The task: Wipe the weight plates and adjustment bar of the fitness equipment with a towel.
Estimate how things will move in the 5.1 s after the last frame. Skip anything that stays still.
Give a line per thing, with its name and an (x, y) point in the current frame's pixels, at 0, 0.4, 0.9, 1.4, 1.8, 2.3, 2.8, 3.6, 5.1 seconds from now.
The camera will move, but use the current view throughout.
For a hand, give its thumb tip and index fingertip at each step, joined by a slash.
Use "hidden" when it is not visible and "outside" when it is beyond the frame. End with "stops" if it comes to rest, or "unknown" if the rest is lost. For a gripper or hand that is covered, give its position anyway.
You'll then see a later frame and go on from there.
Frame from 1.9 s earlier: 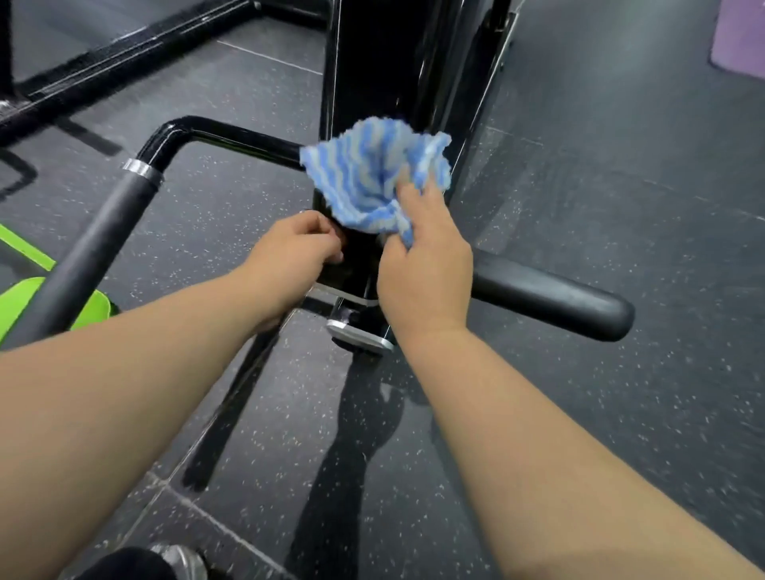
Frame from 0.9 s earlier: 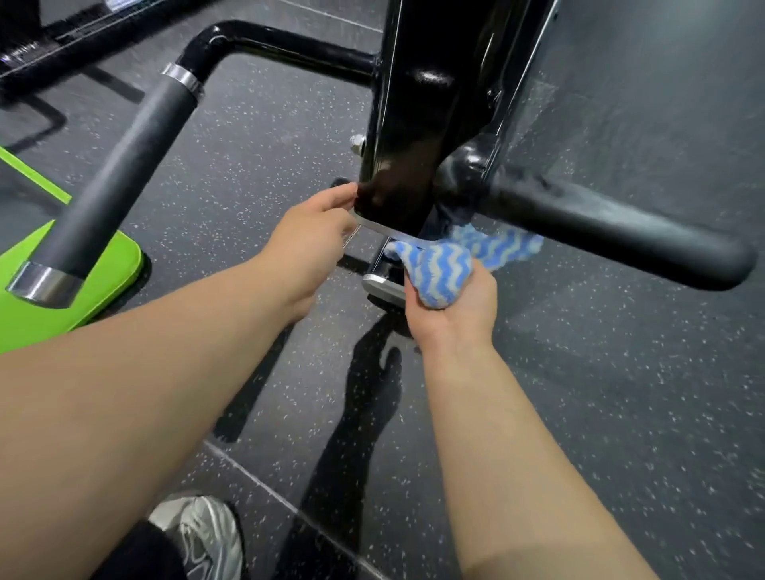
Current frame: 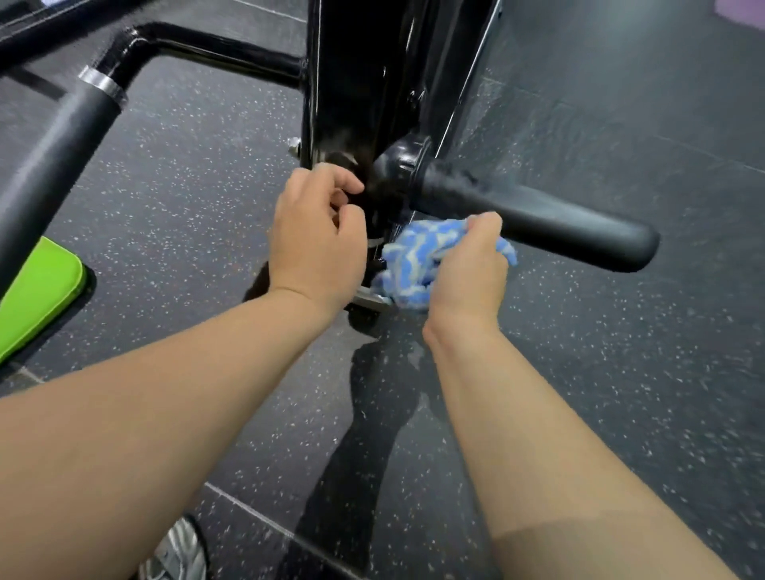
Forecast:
blue and white wavy-striped towel: (424, 257) (426, 93) (476, 106) (619, 217) (594, 195) (624, 267) (488, 251) (466, 260) (343, 288)
left hand: (340, 211)/(363, 193) (375, 158)/(398, 128) (413, 181)/(434, 160) (417, 180)/(433, 158) (424, 192)/(439, 165) (431, 210)/(443, 170) (411, 205)/(443, 166) (450, 243)/(453, 224) (316, 310)/(321, 265)
right hand: (460, 227)/(443, 248) (451, 156)/(442, 164) (511, 159)/(496, 161) (577, 193)/(583, 215) (597, 186)/(619, 212) (624, 267)/(640, 249) (476, 242)/(489, 240) (440, 243)/(429, 236) (357, 302)/(345, 273)

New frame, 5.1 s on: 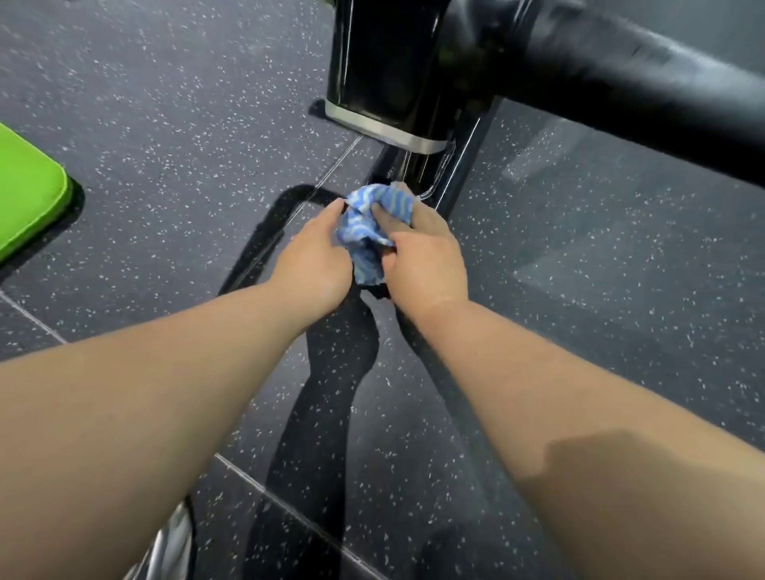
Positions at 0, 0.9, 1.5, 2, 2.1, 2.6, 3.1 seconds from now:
blue and white wavy-striped towel: (372, 225) (483, 317) outside outside outside outside outside
left hand: (336, 249)/(347, 193) (517, 241)/(490, 262) outside unknown
right hand: (387, 245)/(375, 208) (502, 290)/(483, 292) outside outside outside outside outside

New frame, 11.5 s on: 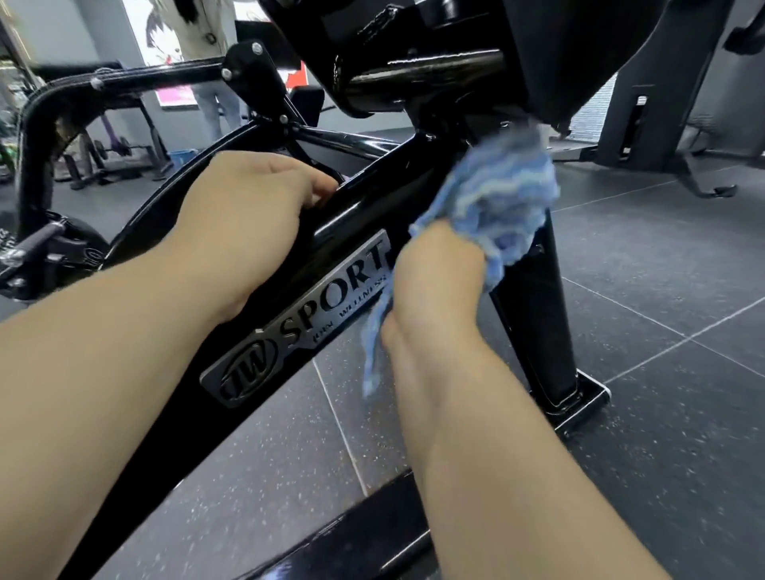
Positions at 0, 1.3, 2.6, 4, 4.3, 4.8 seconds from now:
blue and white wavy-striped towel: (490, 209) (350, 257) (364, 267) (264, 363) (199, 391) (159, 428)
left hand: (304, 195)/(357, 181) (407, 246)/(366, 242) (421, 232)/(373, 217) (327, 333)/(291, 288) (263, 396)/(218, 345) (218, 425)/(213, 407)
right hand: (457, 281)/(404, 252) (471, 257)/(450, 217) (437, 209)/(390, 152) (291, 192)/(302, 218) (288, 185)/(300, 210) (284, 187)/(303, 217)

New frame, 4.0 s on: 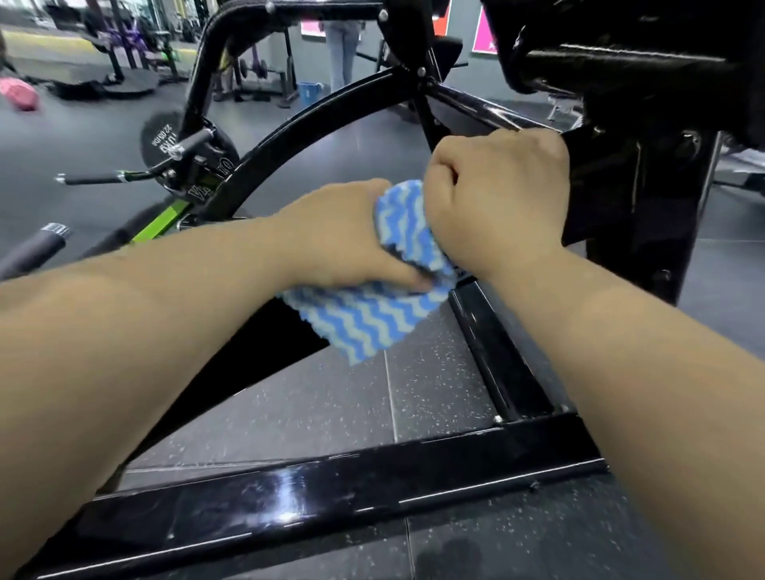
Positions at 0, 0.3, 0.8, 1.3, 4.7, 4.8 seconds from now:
blue and white wavy-striped towel: (380, 293) (328, 298) (300, 314) (240, 336) (154, 389) (160, 389)
left hand: (442, 285)/(417, 238) (375, 319)/(347, 267) (341, 328)/(337, 313) (287, 333)/(246, 322) (199, 414)/(151, 356) (209, 409)/(168, 354)
right hand: (448, 152)/(444, 178) (449, 145)/(446, 170) (443, 146)/(447, 178) (371, 207)/(364, 213) (188, 301)/(211, 310) (161, 317)/(203, 314)

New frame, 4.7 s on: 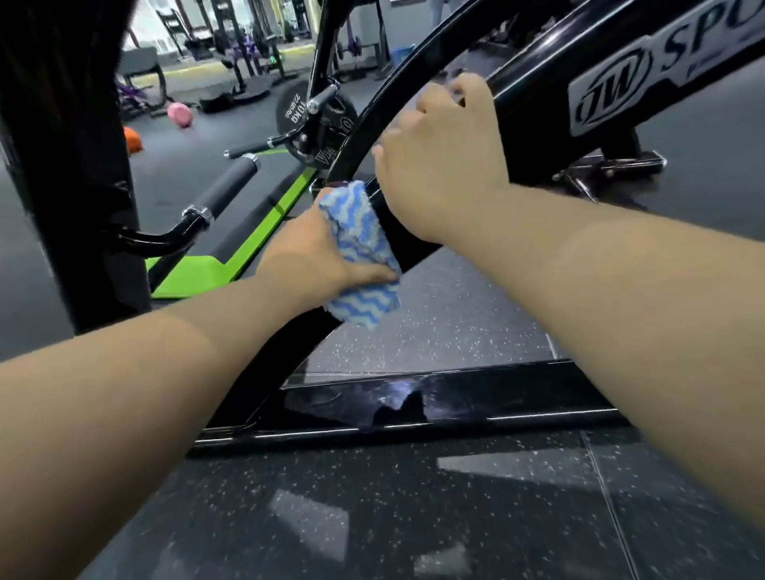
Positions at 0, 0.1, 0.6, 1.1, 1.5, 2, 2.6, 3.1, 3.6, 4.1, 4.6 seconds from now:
blue and white wavy-striped towel: (359, 254) (363, 255) (366, 259) (355, 271) (310, 299) (283, 325) (215, 315) (231, 294) (278, 275) (301, 343) (304, 378)
left hand: (399, 276)/(352, 227) (411, 267)/(362, 230) (396, 273)/(354, 233) (381, 284)/(349, 243) (350, 306)/(307, 277) (310, 346)/(278, 324) (221, 298)/(220, 300) (222, 362)/(224, 348) (218, 360)/(225, 342) (210, 362)/(222, 333) (212, 359)/(230, 335)
right hand: (392, 154)/(406, 172) (377, 160)/(402, 172) (366, 171)/(394, 176) (346, 179)/(378, 197) (341, 194)/(367, 196) (337, 208)/(352, 204) (234, 295)/(219, 283) (236, 331)/(247, 325) (268, 338)/(261, 310) (295, 346)/(299, 335) (309, 348)/(300, 345)

